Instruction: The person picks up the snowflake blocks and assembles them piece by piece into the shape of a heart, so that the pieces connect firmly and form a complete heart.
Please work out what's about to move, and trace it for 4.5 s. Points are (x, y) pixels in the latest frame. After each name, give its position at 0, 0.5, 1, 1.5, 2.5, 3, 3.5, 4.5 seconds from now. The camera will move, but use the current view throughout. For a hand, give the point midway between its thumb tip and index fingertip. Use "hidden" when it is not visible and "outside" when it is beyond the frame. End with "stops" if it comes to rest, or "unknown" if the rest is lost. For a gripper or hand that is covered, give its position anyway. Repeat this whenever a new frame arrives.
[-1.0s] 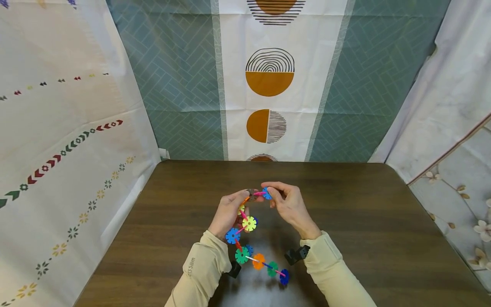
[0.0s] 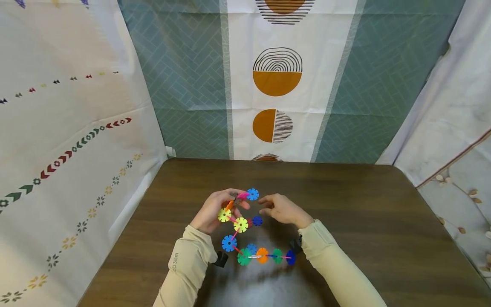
multicolored snowflake block chain: (236, 233) (234, 235) (234, 236) (235, 235) (239, 238) (247, 243) (249, 240) (241, 232)
dark blue snowflake block: (257, 221) (256, 220) (263, 218) (271, 204) (264, 194) (261, 199) (260, 202) (252, 195)
short blue, green and pink block segment: (281, 257) (276, 257) (274, 259) (274, 252) (280, 259) (292, 262) stops
left hand: (239, 196) (239, 196) (241, 198) (241, 196) (247, 197) (251, 202) (252, 203) (242, 198)
right hand: (257, 207) (252, 219) (259, 219) (268, 206) (262, 197) (260, 201) (260, 202) (256, 198)

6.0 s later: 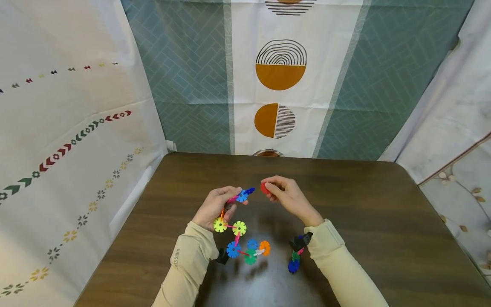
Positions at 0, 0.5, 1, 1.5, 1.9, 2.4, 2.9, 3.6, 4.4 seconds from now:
dark blue snowflake block: (250, 190) (253, 192) (254, 192) (256, 192) (244, 187) (242, 184) (243, 186) (254, 192) (257, 193)
red snowflake block: (265, 188) (263, 187) (261, 189) (262, 190) (251, 183) (249, 180) (250, 181) (261, 189) (265, 191)
light blue snowflake block: (252, 244) (252, 244) (252, 244) (252, 244) (252, 244) (252, 244) (254, 243) (272, 183) (274, 187)
left hand: (240, 193) (243, 193) (245, 194) (247, 193) (236, 189) (232, 187) (233, 187) (246, 191) (250, 192)
right hand: (261, 186) (259, 183) (259, 185) (258, 186) (260, 196) (260, 240) (253, 245) (271, 183) (272, 185)

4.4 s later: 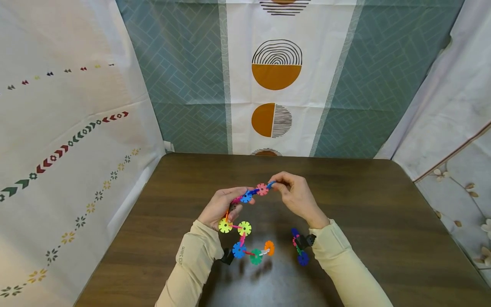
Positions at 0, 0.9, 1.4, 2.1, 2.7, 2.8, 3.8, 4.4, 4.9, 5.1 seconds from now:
multicolored snowflake block chain: (243, 229) (248, 230) (250, 232) (245, 214) (245, 206) (245, 206) (245, 209) (249, 209) (258, 215) (263, 217)
dark blue snowflake block: (254, 192) (258, 194) (261, 198) (242, 176) (231, 170) (231, 169) (231, 172) (230, 171) (238, 185) (243, 191)
red snowflake block: (262, 189) (266, 191) (269, 194) (247, 171) (235, 161) (236, 161) (236, 163) (233, 162) (240, 175) (243, 183)
light blue snowflake block: (271, 185) (274, 186) (276, 187) (254, 162) (241, 152) (241, 152) (241, 153) (238, 153) (242, 165) (244, 174)
short blue, green and pink block segment: (298, 246) (298, 246) (298, 246) (298, 246) (305, 221) (311, 201) (297, 184) (294, 184) (298, 184) (297, 187)
left hand: (248, 190) (252, 193) (255, 195) (237, 179) (227, 173) (227, 173) (227, 175) (224, 173) (232, 182) (239, 188)
right hand: (269, 184) (273, 186) (274, 189) (290, 218) (295, 217) (301, 199) (290, 187) (286, 187) stops

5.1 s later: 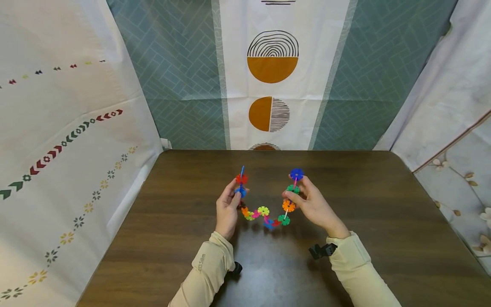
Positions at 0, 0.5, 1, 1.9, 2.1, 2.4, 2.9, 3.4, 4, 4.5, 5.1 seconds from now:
dark blue snowflake block: (242, 187) (238, 198) (239, 202) (250, 199) (250, 198) (253, 199) (255, 200) (256, 200) (254, 200) (254, 199) hidden
red snowflake block: (242, 179) (238, 190) (241, 194) (255, 193) (255, 192) (259, 192) (261, 194) (262, 194) (260, 194) (261, 192) hidden
light blue snowflake block: (242, 171) (238, 183) (242, 187) (262, 185) (262, 184) (266, 186) stops
short blue, green and pink block segment: (294, 186) (287, 196) (289, 194) (285, 189) (280, 189) stops
left hand: (238, 184) (243, 193) (245, 194) (264, 189) (263, 185) (266, 186) stops
right hand: (285, 184) (279, 198) (279, 196) (276, 187) (279, 184) (277, 184) stops

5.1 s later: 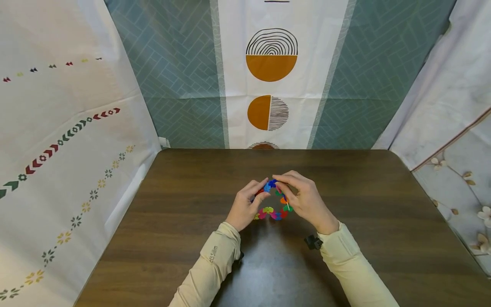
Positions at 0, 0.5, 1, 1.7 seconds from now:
multicolored snowflake block chain: (268, 211) (270, 211) (270, 210) (269, 180)
left hand: (267, 187) (270, 187) (271, 187) (248, 181)

